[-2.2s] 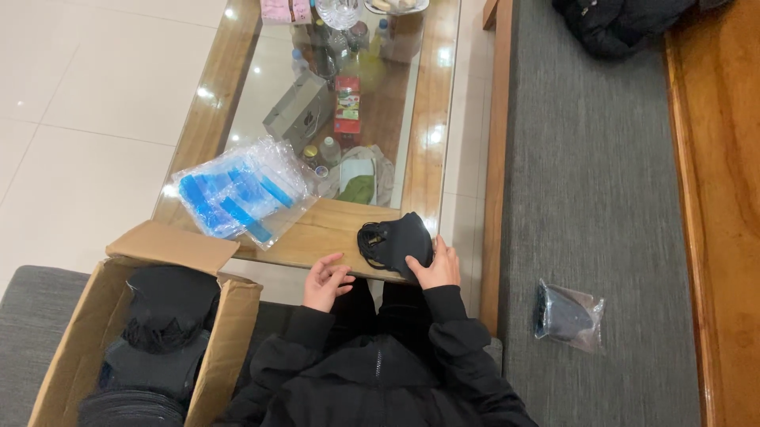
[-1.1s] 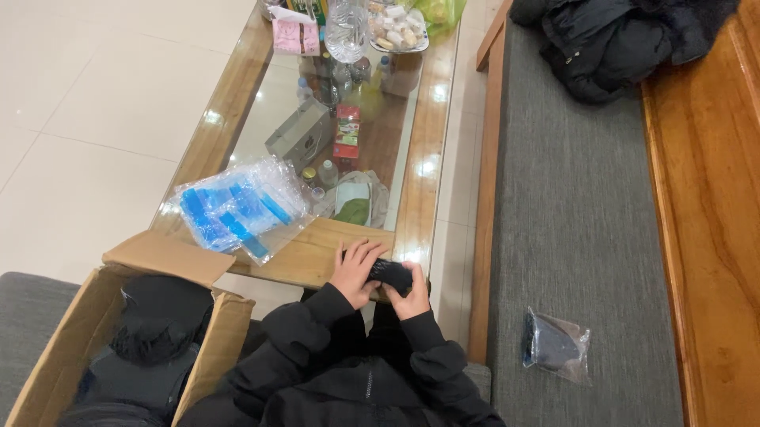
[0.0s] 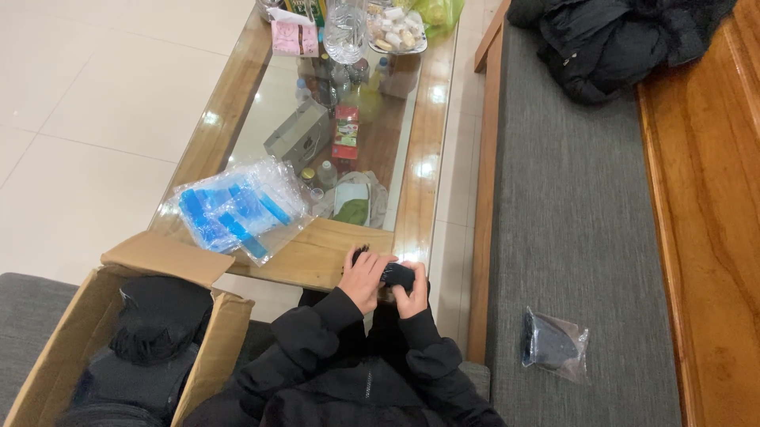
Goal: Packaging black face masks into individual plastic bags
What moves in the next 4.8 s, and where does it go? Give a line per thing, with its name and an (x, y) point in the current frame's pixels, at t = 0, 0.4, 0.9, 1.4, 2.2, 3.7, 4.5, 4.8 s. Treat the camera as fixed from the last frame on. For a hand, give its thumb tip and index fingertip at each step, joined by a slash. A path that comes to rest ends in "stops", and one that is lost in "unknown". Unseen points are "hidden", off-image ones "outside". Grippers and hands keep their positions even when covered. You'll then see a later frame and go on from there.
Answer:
small stack of black masks: (393, 274) (395, 273) (395, 273) (395, 271) (392, 273) (375, 280) (409, 271) (396, 280)
clear plastic bag with blue stripes: (267, 224) (267, 224) (267, 224) (267, 224) (267, 224) (267, 224) (346, 248) (349, 249)
left hand: (384, 284)/(396, 259) (379, 280)/(397, 256) (377, 282)/(396, 252) (376, 280)/(398, 251) (379, 284)/(389, 249) (336, 252)/(317, 227) (370, 277)/(364, 268) (368, 269)/(363, 270)
right hand: (398, 285)/(401, 269) (399, 286)/(400, 266) (397, 284)/(403, 259) (398, 285)/(401, 261) (395, 283)/(399, 268) (387, 278)/(385, 279) (413, 276)/(427, 266) (400, 281)/(412, 270)

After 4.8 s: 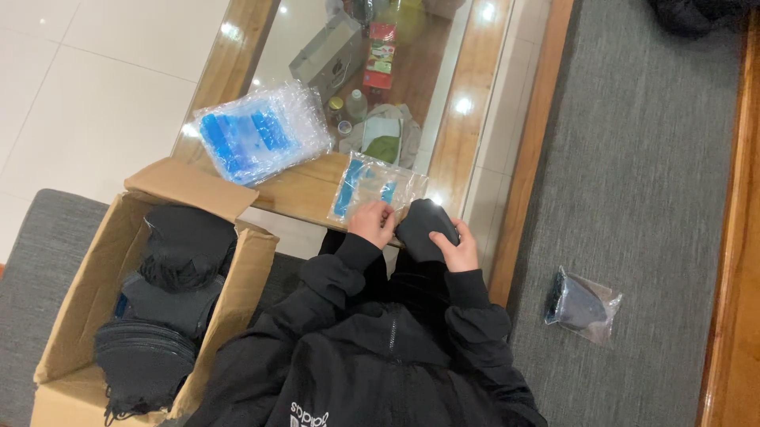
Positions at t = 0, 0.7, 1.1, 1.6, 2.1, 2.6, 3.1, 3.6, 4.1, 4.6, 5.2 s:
small stack of black masks: (425, 229) (426, 229) (430, 226) (448, 222) (461, 210) (429, 217) (437, 214) (429, 213) (452, 212) (432, 210) (419, 236)
clear plastic bag with blue stripes: (378, 191) (388, 182) (381, 185) (382, 187) (379, 186) (382, 181) (405, 202) (372, 186) (360, 202) (359, 200) (374, 209)
left hand: (396, 214)/(391, 215) (400, 225)/(400, 221) (404, 216)/(402, 199) (406, 211)/(401, 206) (404, 207)/(399, 205) (402, 206)/(401, 205) (427, 234)/(429, 229) (390, 225)/(389, 206) (386, 217)/(374, 215) (379, 211)/(374, 212) (393, 238)/(395, 237)
right hand: (430, 230)/(444, 219) (427, 228)/(438, 213) (434, 225)/(444, 214) (454, 223)/(466, 213) (470, 214)/(485, 206) (431, 219)/(448, 206) (432, 216)/(448, 205) (429, 214)/(445, 206) (454, 209)/(470, 204) (438, 208)/(454, 201) (415, 238)/(431, 221)

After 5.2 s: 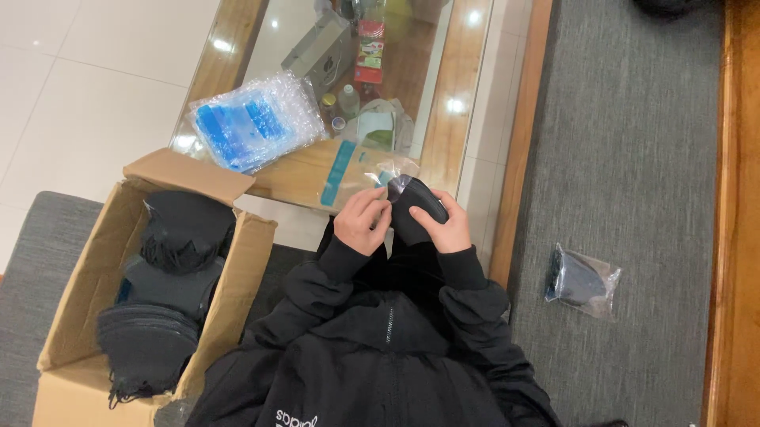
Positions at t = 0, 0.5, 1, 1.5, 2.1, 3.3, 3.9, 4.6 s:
small stack of black masks: (414, 208) (424, 229) (408, 244) (405, 229) (385, 222) (410, 204) (436, 203) (557, 314)
clear plastic bag with blue stripes: (368, 180) (403, 210) (389, 226) (399, 224) (387, 221) (412, 203) (441, 203) (556, 315)
left hand: (388, 207)/(390, 206) (395, 249)/(378, 231) (403, 253)/(394, 221) (383, 241)/(383, 221) (383, 213)/(381, 198) (400, 209)/(399, 177) (384, 215)/(379, 189) (368, 237)/(369, 232)
right hand: (410, 208)/(425, 193) (431, 223)/(442, 215) (414, 253)/(426, 233) (421, 233)/(433, 218) (424, 203)/(436, 192) (412, 218)/(441, 181) (442, 216)/(457, 207) (548, 320)/(564, 336)

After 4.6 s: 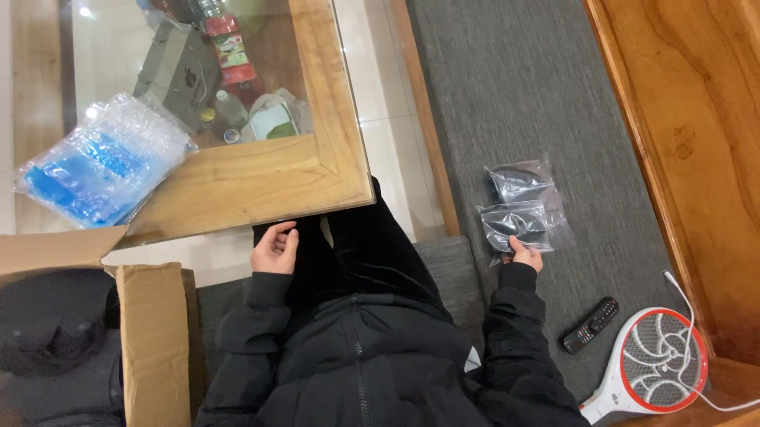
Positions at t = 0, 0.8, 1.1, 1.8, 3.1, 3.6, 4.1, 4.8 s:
thick stack of black masks: outside outside outside outside (229, 265) (314, 185) (311, 185) (290, 205)
left hand: (294, 231)/(293, 225) (288, 241)/(290, 232) (285, 272)/(281, 254) outside (212, 280)/(200, 270) (314, 195)/(291, 149) (312, 197)/(290, 169) (295, 213)/(279, 200)
right hand: (510, 234)/(531, 243) (522, 235)/(559, 247) (464, 213)/(478, 192) (349, 240)/(342, 238) (291, 270)/(279, 229) (319, 193)/(321, 168) (319, 195)/(317, 177) (301, 209)/(305, 183)

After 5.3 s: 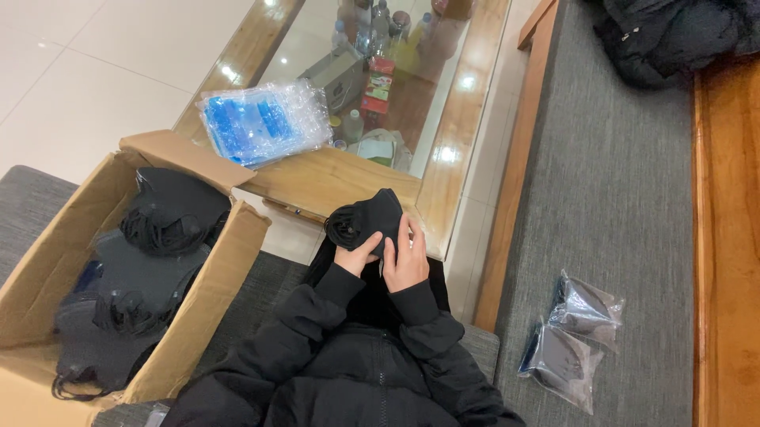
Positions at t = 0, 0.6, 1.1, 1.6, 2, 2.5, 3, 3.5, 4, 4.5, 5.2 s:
thick stack of black masks: (368, 222) (363, 227) (352, 221) (358, 225) (354, 226) (350, 224) (362, 223) (359, 224) (352, 225) (354, 226) (352, 217)
single black face mask: hidden hidden hidden hidden (402, 212) (419, 214) (426, 213) (427, 219) (427, 219) (427, 219) hidden
single black face mask: hidden hidden hidden hidden hidden hidden hidden hidden (377, 217) (382, 217) (426, 214)
left hand: (386, 230)/(361, 223) (382, 234)/(357, 227) (371, 233)/(352, 222) (378, 234)/(356, 221) (372, 239)/(351, 222) (362, 236)/(345, 219) (376, 239)/(359, 218) (380, 240)/(362, 219) (374, 240)/(359, 220) (376, 245)/(367, 223) (360, 232)/(361, 230)
right hand: (388, 239)/(404, 213) (381, 240)/(391, 221) (374, 235)/(369, 226) (380, 242)/(385, 237) (411, 229)/(415, 227) (426, 233)/(442, 223) (424, 237)/(430, 223) (382, 214)/(390, 194) (374, 233)/(376, 219) (391, 238)/(393, 232) (442, 232)/(444, 231)

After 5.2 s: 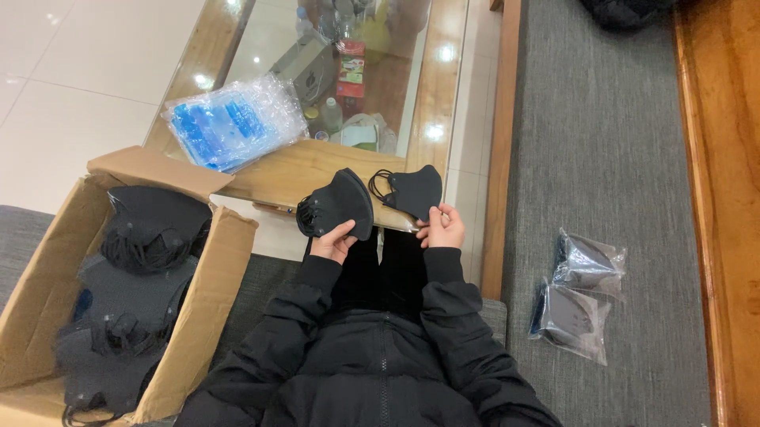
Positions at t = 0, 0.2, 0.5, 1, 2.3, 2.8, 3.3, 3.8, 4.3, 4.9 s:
thick stack of black masks: (338, 206) (341, 209) (343, 209) (353, 216) (345, 219) (338, 209) (345, 212) (357, 218) (364, 229) (355, 227)
single black face mask: hidden hidden hidden hidden (365, 204) (412, 191) stops
left hand: (349, 221)/(350, 218) (355, 225)/(352, 218) (358, 224)/(349, 206) (368, 232)/(356, 212) (366, 232)/(358, 218) (350, 220)/(349, 216) (356, 231)/(352, 224) (368, 233)/(352, 209) (379, 244)/(367, 222) (375, 240)/(361, 220)
right hand: (433, 208)/(436, 206) (431, 211)/(443, 203) (426, 213)/(435, 201) (382, 226)/(396, 199) (374, 229)/(372, 221) (425, 209)/(426, 205) (426, 210)/(440, 198) (377, 226)/(395, 199) (384, 219)/(396, 190) (374, 227)/(380, 215)

